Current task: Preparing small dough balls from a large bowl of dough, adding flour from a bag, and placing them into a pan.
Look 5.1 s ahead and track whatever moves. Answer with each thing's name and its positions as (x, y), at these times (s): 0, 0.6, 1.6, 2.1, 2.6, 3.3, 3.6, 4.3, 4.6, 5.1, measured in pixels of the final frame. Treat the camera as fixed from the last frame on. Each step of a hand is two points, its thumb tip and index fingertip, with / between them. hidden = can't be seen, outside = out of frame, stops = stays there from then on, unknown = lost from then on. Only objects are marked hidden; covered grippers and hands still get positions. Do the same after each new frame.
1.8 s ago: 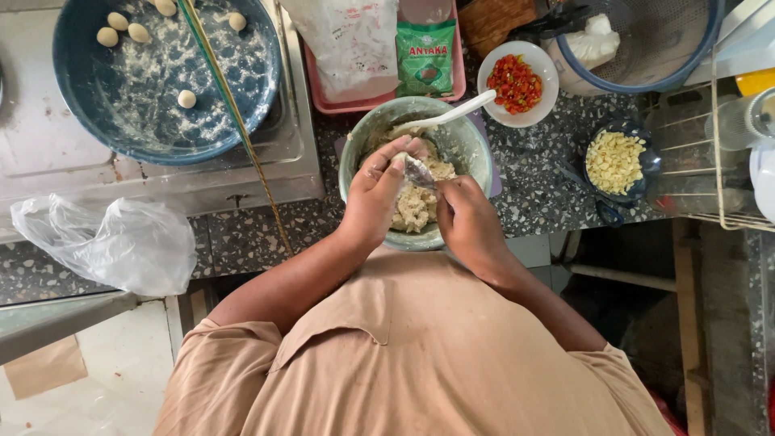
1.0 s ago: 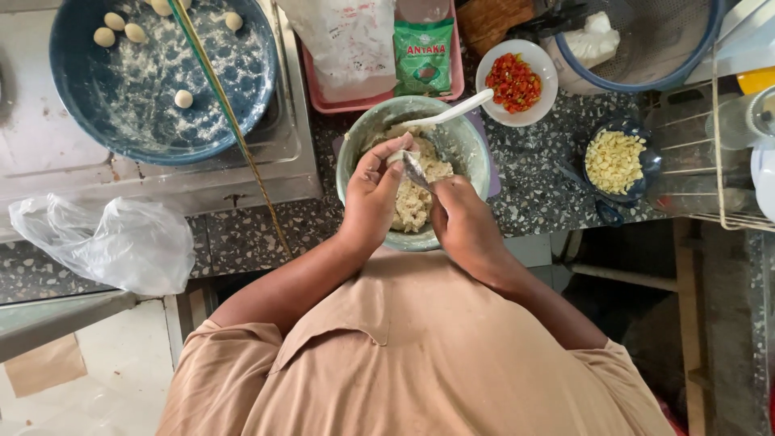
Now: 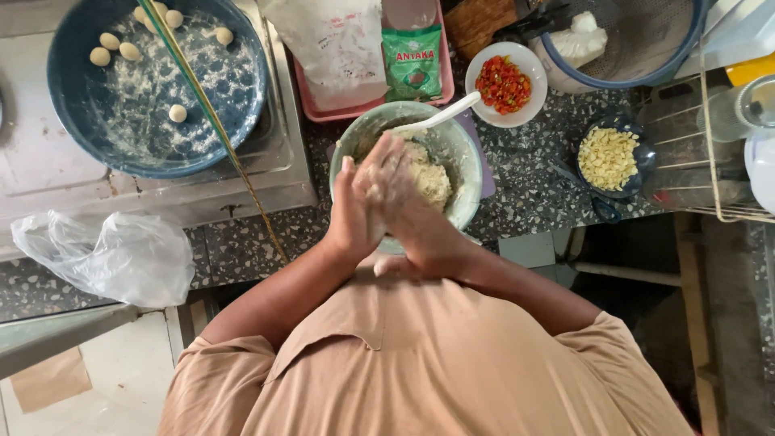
small dough ball: hidden hidden hidden hidden hidden hidden (386, 202) (165, 34) stops
left hand: (353, 165)/(395, 141) (325, 151)/(401, 132) (344, 170)/(421, 146) (324, 209)/(363, 127) (296, 184)/(359, 111) (342, 222)/(389, 132) (358, 177)/(387, 172) (78, 79)/(100, 54) (135, 194)/(91, 176) (374, 163)/(379, 154)
right hand: (377, 270)/(371, 190) (372, 262)/(373, 174) (382, 245)/(371, 150) (364, 290)/(344, 187) (350, 304)/(319, 223) (365, 269)/(358, 181) (390, 224)/(384, 142) (431, 215)/(423, 176) (429, 218)/(424, 190) (401, 217)/(390, 184)

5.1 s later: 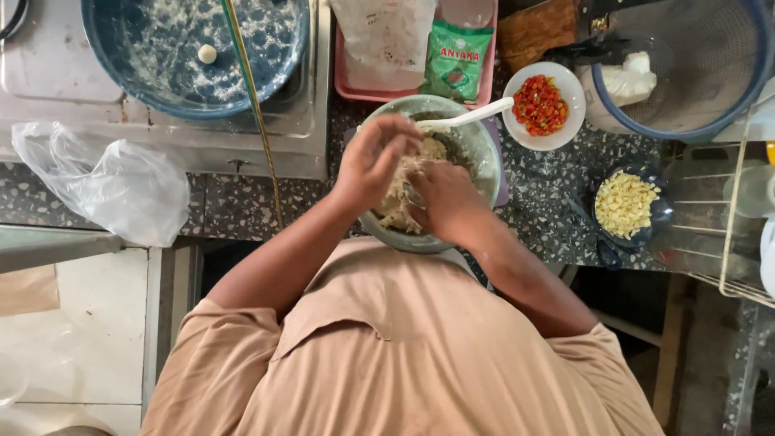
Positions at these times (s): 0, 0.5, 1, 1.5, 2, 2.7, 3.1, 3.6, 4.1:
small dough ball: hidden hidden (424, 163) (407, 157) hidden hidden hidden hidden hidden
left hand: (405, 147)/(412, 139) (338, 121)/(388, 117) (344, 125)/(389, 121) (398, 121)/(418, 123) (373, 131)/(434, 119) (354, 116)/(446, 99) (387, 129)/(460, 117) (392, 191)/(459, 112) (375, 200)/(419, 110)
right hand: (415, 208)/(413, 173) (416, 185)/(410, 158) (424, 181)/(422, 167) (404, 206)/(409, 155) (396, 225)/(419, 142) (405, 232)/(416, 148) (403, 231)/(428, 139) (378, 280)/(383, 172) (397, 225)/(435, 115)

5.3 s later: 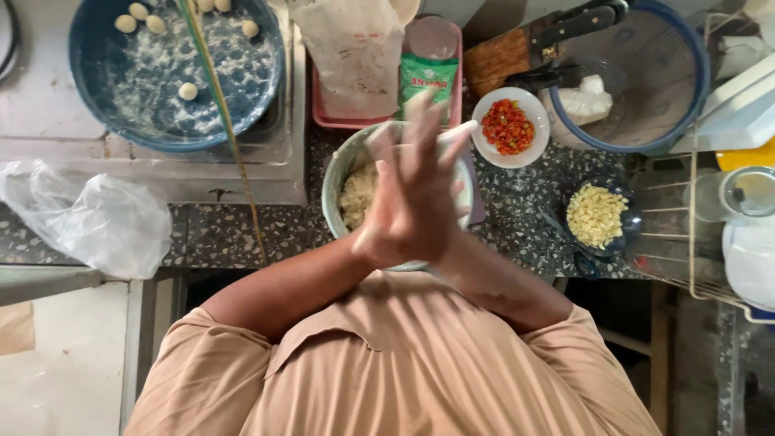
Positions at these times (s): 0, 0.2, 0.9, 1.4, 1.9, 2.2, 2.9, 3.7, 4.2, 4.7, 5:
left hand: (365, 159)/(434, 138) (329, 139)/(421, 124) (336, 124)/(416, 116) (281, 138)/(310, 132) (50, 41)/(102, 14) (97, 103)/(92, 66) (379, 164)/(374, 166) (368, 153)/(372, 150) stops
right hand: (379, 199)/(411, 117) (364, 247)/(373, 154) (357, 267)/(353, 178) (462, 202)/(459, 157) (465, 213)/(455, 179) (456, 207)/(456, 191) (413, 192)/(415, 178) (411, 199)/(412, 180) (423, 193)/(418, 180) (425, 199)/(419, 190) (428, 197)/(419, 185)

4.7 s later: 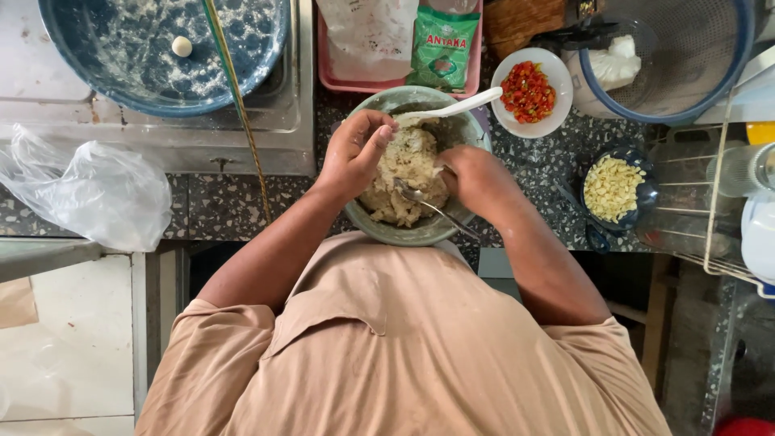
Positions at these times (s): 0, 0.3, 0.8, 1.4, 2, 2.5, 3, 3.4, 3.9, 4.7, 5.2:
small dough ball: hidden hidden (437, 134) (430, 158) (414, 153) (397, 144) hidden hidden hidden hidden hidden
left hand: (389, 131)/(392, 128) (390, 128)/(392, 126) (395, 136)/(396, 125) (417, 174)/(412, 161) (402, 127)/(426, 118) (393, 126)/(408, 120) (393, 125)/(402, 114) (355, 106)/(420, 93) (354, 113)/(439, 103) (366, 193)/(431, 78) (335, 129)/(453, 51)
right hand: (442, 179)/(437, 169) (446, 177)/(437, 163) (462, 156)/(446, 125) (439, 171)/(439, 148) (432, 200)/(424, 153) (432, 189)/(435, 144) (441, 202)/(468, 128) (394, 242)/(397, 158) (402, 224)/(426, 135) (375, 254)/(397, 136) (391, 232)/(423, 126)

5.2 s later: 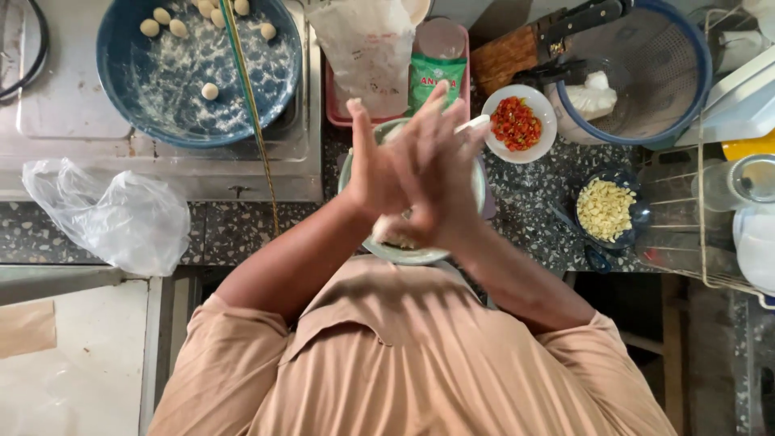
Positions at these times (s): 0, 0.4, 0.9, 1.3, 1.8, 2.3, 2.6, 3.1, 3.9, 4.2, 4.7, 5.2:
small dough ball: hidden hidden hidden hidden (365, 152) (263, 74) (240, 39) stops
white flour bag: (367, 56) (367, 56) (367, 56) (367, 56) (367, 56) (367, 56) (367, 56) (367, 56) (405, 39) (434, 138) (418, 171) (413, 149)
left hand: (331, 142)/(431, 74) (334, 107)/(437, 79) (360, 135)/(458, 91) (387, 165)/(449, 136) (338, 123)/(369, 125) (238, 52)/(244, 27) (273, 80)/(267, 53) (365, 81)/(356, 67) (364, 99)/(348, 56) (375, 172)/(372, 131) (360, 205)/(360, 171) (339, 166)/(379, 152)
right hand: (387, 236)/(409, 138) (387, 226)/(409, 129) (384, 234)/(400, 138) (375, 231)/(386, 141) (461, 181)/(475, 126) (466, 202)/(464, 168) (461, 203)/(462, 177) (457, 205)/(459, 193) (454, 209)/(451, 199) (455, 202)/(459, 172) (451, 193)/(448, 173) (453, 150)/(440, 133)

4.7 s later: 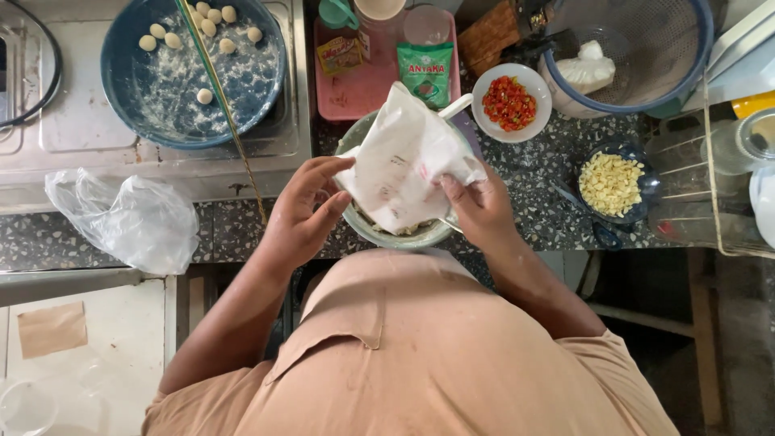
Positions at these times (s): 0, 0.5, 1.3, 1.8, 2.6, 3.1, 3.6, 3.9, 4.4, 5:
white flour bag: (406, 161) (400, 139) (400, 153) (396, 156) (405, 139) (406, 138) (402, 140) (383, 135) (400, 114) (397, 89)
left hand: (352, 199)/(352, 165) (331, 162)/(374, 145) (324, 162)/(348, 150) (329, 158)/(353, 147) (337, 163)/(356, 147) (335, 163)/(351, 145) (333, 167)/(350, 148) (325, 168)/(335, 145) (343, 129)/(313, 86) (356, 54)/(362, 52)
right hand: (448, 181)/(444, 161) (444, 137)/(431, 120) (499, 145)/(438, 127) (498, 147)/(433, 131) (486, 146)/(420, 130) (485, 146)/(416, 130) (478, 140)/(416, 127) (456, 145)/(411, 140) (445, 143)/(432, 133) (489, 133)/(472, 122)

